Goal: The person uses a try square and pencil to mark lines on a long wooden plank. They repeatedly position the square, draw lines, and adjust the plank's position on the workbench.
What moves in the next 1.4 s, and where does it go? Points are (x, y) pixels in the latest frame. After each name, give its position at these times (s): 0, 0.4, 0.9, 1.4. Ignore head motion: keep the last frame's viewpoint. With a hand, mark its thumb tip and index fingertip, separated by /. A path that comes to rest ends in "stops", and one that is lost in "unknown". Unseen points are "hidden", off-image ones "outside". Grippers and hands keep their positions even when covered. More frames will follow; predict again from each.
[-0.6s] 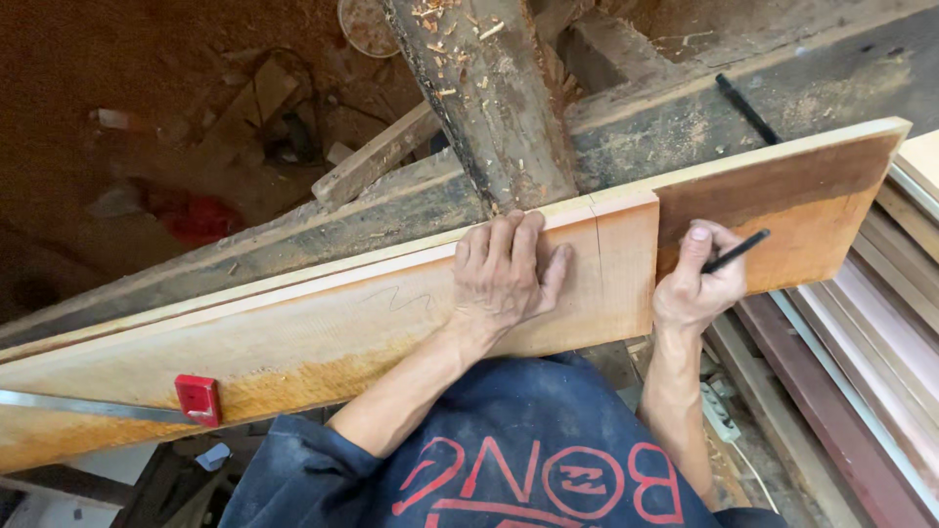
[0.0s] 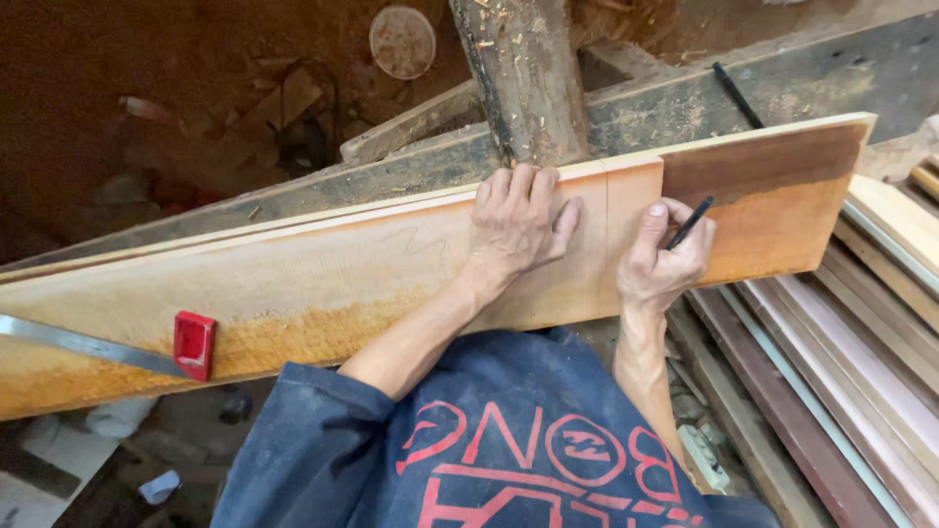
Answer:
black pencil: (688, 224) (674, 261) (471, 310) (538, 326)
left hand: (573, 205)/(550, 179) (590, 244)/(583, 212) (483, 316)/(487, 304) (555, 335)/(545, 328)
right hand: (660, 206)/(664, 208) (659, 281)/(673, 248) (528, 343)/(532, 321) (568, 338)/(575, 325)

